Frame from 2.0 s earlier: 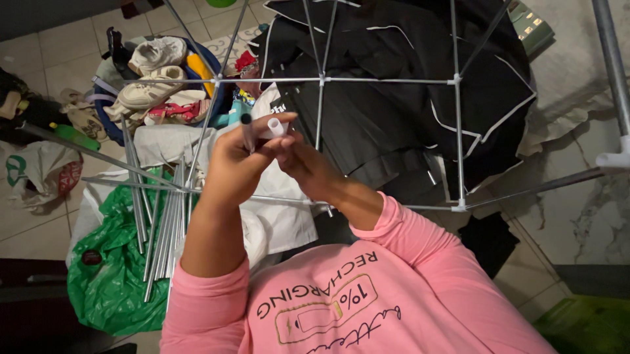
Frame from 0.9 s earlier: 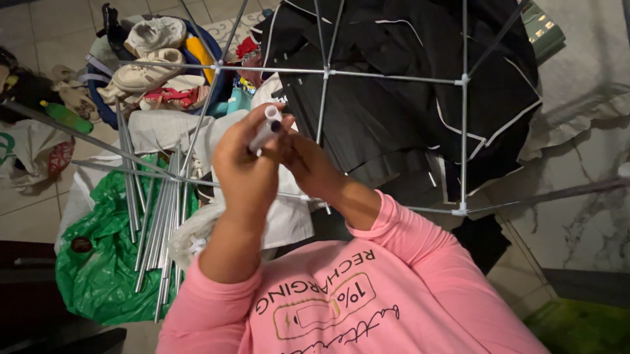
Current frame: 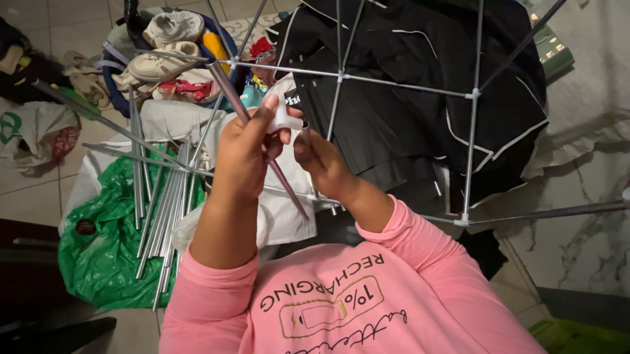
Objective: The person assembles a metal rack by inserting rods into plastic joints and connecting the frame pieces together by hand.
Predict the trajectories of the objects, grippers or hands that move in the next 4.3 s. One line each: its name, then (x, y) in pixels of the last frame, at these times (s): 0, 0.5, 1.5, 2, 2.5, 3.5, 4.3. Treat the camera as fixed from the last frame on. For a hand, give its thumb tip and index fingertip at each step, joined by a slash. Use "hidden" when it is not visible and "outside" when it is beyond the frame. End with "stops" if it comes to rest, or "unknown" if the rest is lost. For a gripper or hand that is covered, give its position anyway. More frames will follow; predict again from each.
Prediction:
silver metal rod: (260, 141) (156, 153) (168, 272) (155, 273) (159, 272) (159, 270) (185, 279)
white plastic connector: (282, 117) (201, 144) hidden hidden hidden hidden hidden
left hand: (268, 100)/(293, 115) (189, 132)/(204, 135) (192, 240)/(190, 231) (178, 243)/(167, 229) (183, 245)/(170, 233) (185, 244)/(174, 237) (221, 253)/(227, 251)
right hand: (299, 148)/(292, 146) (326, 143)/(325, 129) (235, 221)/(224, 212) (220, 223)/(209, 214) (217, 231)/(209, 219) (230, 213)/(221, 199) (239, 230)/(222, 206)

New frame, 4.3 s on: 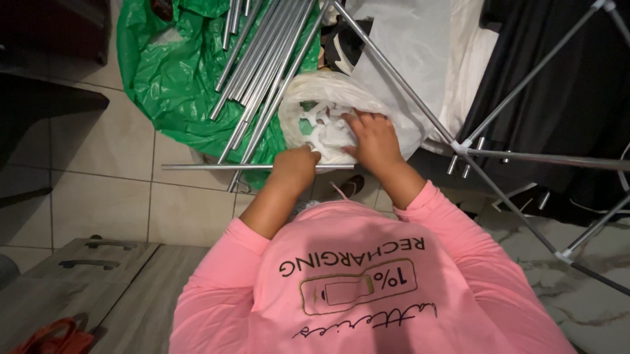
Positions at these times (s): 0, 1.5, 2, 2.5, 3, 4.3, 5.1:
silver metal rod: (259, 167) (267, 171) (266, 170) (267, 166) (278, 161) (513, 204) outside
white plastic connector: hidden hidden hidden (368, 113) (388, 130) (558, 181) outside
left hand: (310, 162)/(314, 161) (316, 172)/(315, 164) (317, 171)/(315, 162) (319, 164)/(316, 154) (322, 151)/(325, 143) (532, 207)/(573, 175) outside
right hand: (345, 151)/(345, 115) (346, 123)/(338, 108) (364, 111)/(370, 110) (370, 120)/(369, 108) (396, 135)/(395, 123) (526, 195)/(581, 185) (558, 202)/(575, 188)

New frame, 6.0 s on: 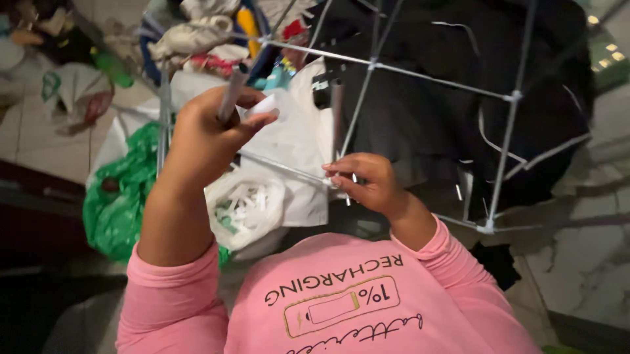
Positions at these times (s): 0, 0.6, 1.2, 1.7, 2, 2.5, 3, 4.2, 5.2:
silver metal rod: (226, 108) (212, 239) (212, 243) (212, 246) (211, 245) (209, 240) (211, 246) (209, 242) (202, 241)
left hand: (270, 120)/(257, 105) (238, 207)/(230, 196) (241, 213)/(236, 207) (245, 223)/(244, 211) (240, 217)/(236, 210) (240, 214)/(233, 200) (238, 215)/(229, 203) (237, 213)/(230, 195) (231, 216)/(233, 206)
right hand: (335, 178)/(328, 166) (272, 195)/(263, 187) (278, 191)/(275, 186) (255, 186)/(248, 174) (257, 191)/(251, 181) (256, 204)/(249, 195) (260, 193)/(252, 177) (262, 211)/(257, 206) (259, 195)/(254, 188)

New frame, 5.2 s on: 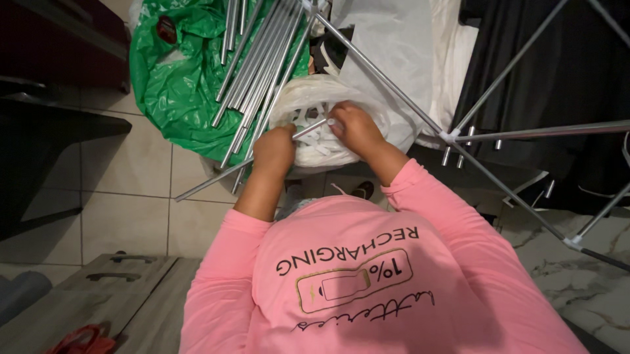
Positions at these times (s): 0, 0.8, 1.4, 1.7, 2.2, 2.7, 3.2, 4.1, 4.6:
silver metal rod: (252, 160) (362, 137) (543, 72) (624, 98) (626, 88) outside outside (617, 102) (603, 101)
white plastic connector: (332, 122) (404, 114) (625, 51) outside outside outside outside outside outside
left hand: (290, 140)/(294, 129) (399, 141)/(396, 103) outside/(615, 42) outside outside outside outside outside outside
right hand: (332, 127)/(331, 117) (390, 131)/(420, 106) (541, 138)/(574, 125) (584, 149)/(622, 142) (578, 141)/(595, 129) (523, 131)/(560, 108) (545, 109)/(522, 103) (520, 116)/(496, 100) (537, 121)/(506, 109)

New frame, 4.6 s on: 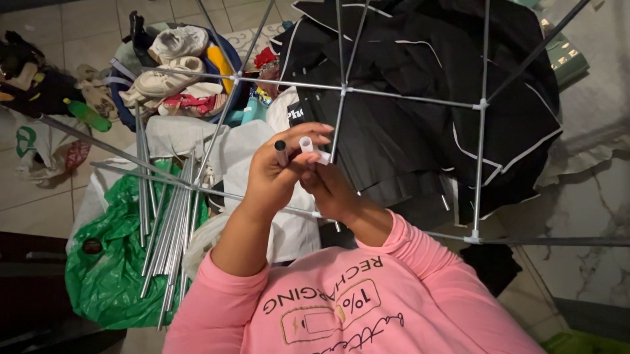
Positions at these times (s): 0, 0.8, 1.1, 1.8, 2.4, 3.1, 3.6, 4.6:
silver metal rod: (282, 159) (278, 162) (279, 164) (283, 160) (281, 158) (289, 163) (273, 167) (273, 133)
white plastic connector: (312, 151) (313, 152) (312, 150) (318, 144) (305, 143) (309, 151) (304, 142) (301, 126)
left hand: (315, 157)/(320, 145) (313, 166)/(316, 137) (319, 164)/(314, 139) (315, 157)/(313, 138) (315, 155)/(314, 136) (305, 177)/(322, 134) (308, 158)/(306, 132) (310, 138)/(302, 123)
right hand: (304, 173)/(295, 173) (305, 173)/(295, 175) (307, 173)/(296, 173) (306, 172)/(304, 175) (306, 178)/(298, 167) (303, 181)/(292, 168) (303, 180)/(295, 175) (305, 165)/(298, 142)

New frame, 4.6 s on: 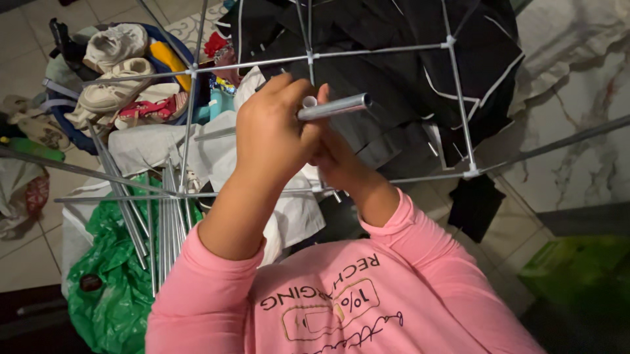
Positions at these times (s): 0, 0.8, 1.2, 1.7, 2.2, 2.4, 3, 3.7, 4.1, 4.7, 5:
silver metal rod: (281, 118) (273, 132) (261, 130) (254, 146) (249, 160) (251, 159) (177, 208) (167, 300) (178, 339) (189, 310) (190, 309)
white plastic connector: (309, 104) (317, 118) (276, 101) (261, 121) (263, 135) (271, 132) hidden hidden hidden hidden hidden
left hand: (321, 115)/(309, 101) (326, 125)/(309, 114) (306, 106)/(287, 64) (285, 126)/(269, 81) (273, 132)/(274, 96) (276, 133)/(272, 93) (192, 178)/(182, 166) (173, 276)/(170, 265) (173, 308)/(177, 297) (195, 291)/(200, 288) (196, 289)/(200, 286)
right hand: (312, 146)/(299, 124) (321, 151)/(327, 99) (311, 154)/(317, 162) (317, 146)/(320, 155) (321, 143)/(320, 153) (318, 141)/(320, 152) (330, 138)/(322, 129) (223, 240)/(217, 230) (239, 233)/(225, 226) (246, 230)/(230, 223) (224, 241)/(213, 240)

